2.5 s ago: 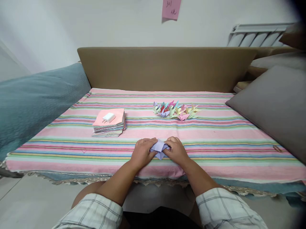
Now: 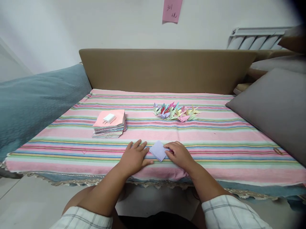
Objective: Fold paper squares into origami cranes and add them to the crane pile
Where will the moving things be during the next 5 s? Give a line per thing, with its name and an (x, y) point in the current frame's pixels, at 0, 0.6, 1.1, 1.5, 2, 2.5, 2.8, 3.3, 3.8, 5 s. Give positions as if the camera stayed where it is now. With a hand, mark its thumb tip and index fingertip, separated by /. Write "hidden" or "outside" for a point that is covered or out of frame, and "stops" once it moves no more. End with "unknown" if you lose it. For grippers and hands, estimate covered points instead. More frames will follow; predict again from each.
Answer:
left hand: (152, 161)/(151, 149) (161, 152)/(162, 146) (162, 168)/(159, 145) (158, 175)/(156, 146) (159, 174)/(157, 146) (156, 157)/(155, 145) (152, 150)/(153, 148) (151, 152)/(157, 138) (159, 162)/(156, 137) (151, 154)/(156, 144)
right hand: (166, 151)/(163, 148) (165, 152)/(164, 152) (166, 152)/(165, 153) (157, 167)/(156, 152) (162, 151)/(159, 147) (159, 157)/(160, 143) (160, 150)/(160, 143) (165, 150)/(163, 144) (167, 148)/(163, 146) (162, 156)/(163, 151)

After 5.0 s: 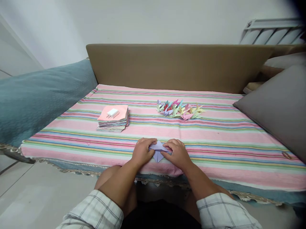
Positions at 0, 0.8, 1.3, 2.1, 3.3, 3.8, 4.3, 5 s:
left hand: (151, 149)/(157, 140) (150, 145)/(154, 138) (148, 145)/(149, 145) (150, 150)/(153, 151) (156, 156)/(155, 155) (155, 155)/(154, 156) (157, 155)/(157, 147) (158, 153)/(159, 146)
right hand: (162, 152)/(163, 147) (164, 147)/(161, 151) (160, 152)/(158, 149) (160, 151)/(157, 146) (160, 151)/(157, 145) (160, 151)/(157, 145) (160, 151)/(157, 145) (162, 151)/(160, 148)

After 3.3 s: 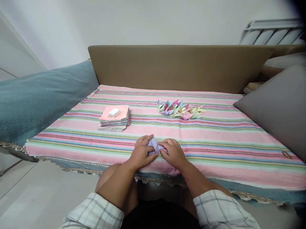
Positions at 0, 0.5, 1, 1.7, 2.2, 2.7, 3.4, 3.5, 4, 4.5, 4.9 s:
lavender origami paper: (154, 147) (154, 146) (154, 146) (157, 145) (160, 144) (161, 145) (158, 147) (157, 147) stops
left hand: (157, 154)/(155, 153) (156, 154)/(154, 155) (158, 153)/(157, 146) (159, 152)/(159, 145) (160, 151)/(159, 144) (161, 150)/(160, 144) (152, 144)/(157, 137) (152, 144)/(155, 136) (152, 145)/(154, 137) (148, 144)/(151, 145) (149, 146)/(154, 146)
right hand: (161, 150)/(158, 144) (161, 150)/(158, 144) (161, 150)/(158, 144) (163, 150)/(161, 147) (164, 149)/(162, 149) (165, 149)/(162, 138) (160, 152)/(160, 148) (159, 152)/(158, 143) stops

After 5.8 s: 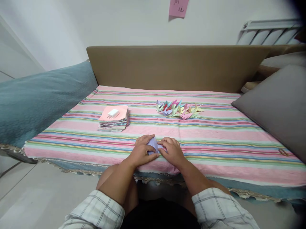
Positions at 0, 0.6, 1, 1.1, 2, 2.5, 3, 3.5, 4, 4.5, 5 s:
lavender origami paper: (154, 146) (154, 145) (158, 144) (160, 143) (161, 145) (159, 146) (155, 149) (154, 149) (154, 149) (153, 149) (154, 146)
left hand: (158, 157)/(156, 153) (155, 151)/(156, 149) (160, 152)/(161, 149) (161, 152)/(163, 149) (160, 149)/(160, 149) (156, 152)/(156, 147) (149, 153)/(149, 151) (148, 154)/(148, 153) (149, 153)/(147, 152) (150, 156)/(147, 156) (160, 176)/(163, 157)
right hand: (159, 149)/(157, 144) (159, 149)/(157, 144) (162, 149)/(160, 146) (163, 149)/(160, 144) (165, 151)/(164, 147) (164, 149)/(163, 150) (164, 149)/(162, 150) (163, 148)/(162, 151) (162, 148)/(163, 149) (162, 149)/(164, 150) (164, 151)/(164, 149)

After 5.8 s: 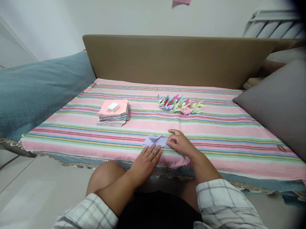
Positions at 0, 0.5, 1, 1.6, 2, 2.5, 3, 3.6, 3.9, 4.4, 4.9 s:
left hand: (156, 166)/(163, 152) (156, 167)/(163, 152) (157, 168)/(163, 152) (155, 161)/(159, 153) (147, 149)/(146, 145) (144, 148)/(144, 147) (144, 144)/(143, 147) (150, 164)/(153, 147) (145, 162)/(148, 147) (149, 160)/(153, 155) (156, 159)/(160, 150)
right hand: (167, 143)/(168, 144) (167, 143)/(168, 144) (174, 139)/(171, 138) (163, 151)/(157, 148) (159, 152)/(154, 149) (160, 152)/(155, 149) (157, 153)/(154, 150) (157, 154)/(152, 149) (157, 154)/(152, 149) (156, 154)/(153, 150) (162, 152)/(160, 148)

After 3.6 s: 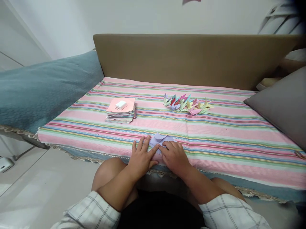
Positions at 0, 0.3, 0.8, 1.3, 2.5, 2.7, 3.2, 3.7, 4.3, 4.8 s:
left hand: (155, 162)/(159, 146) (150, 159)/(154, 145) (155, 158)/(159, 153) (161, 157)/(166, 148) (155, 158)/(158, 148) (154, 156)/(155, 146) (156, 156)/(159, 149) (164, 157)/(164, 146) (159, 146)/(164, 144) (162, 146)/(163, 143)
right hand: (163, 152)/(158, 147) (163, 152)/(158, 147) (162, 153)/(159, 148) (168, 150)/(166, 146) (172, 149)/(169, 147) (172, 144)/(170, 144) (171, 144)/(170, 142) (173, 140)/(169, 139) (171, 141)/(170, 133) (172, 141)/(167, 142)

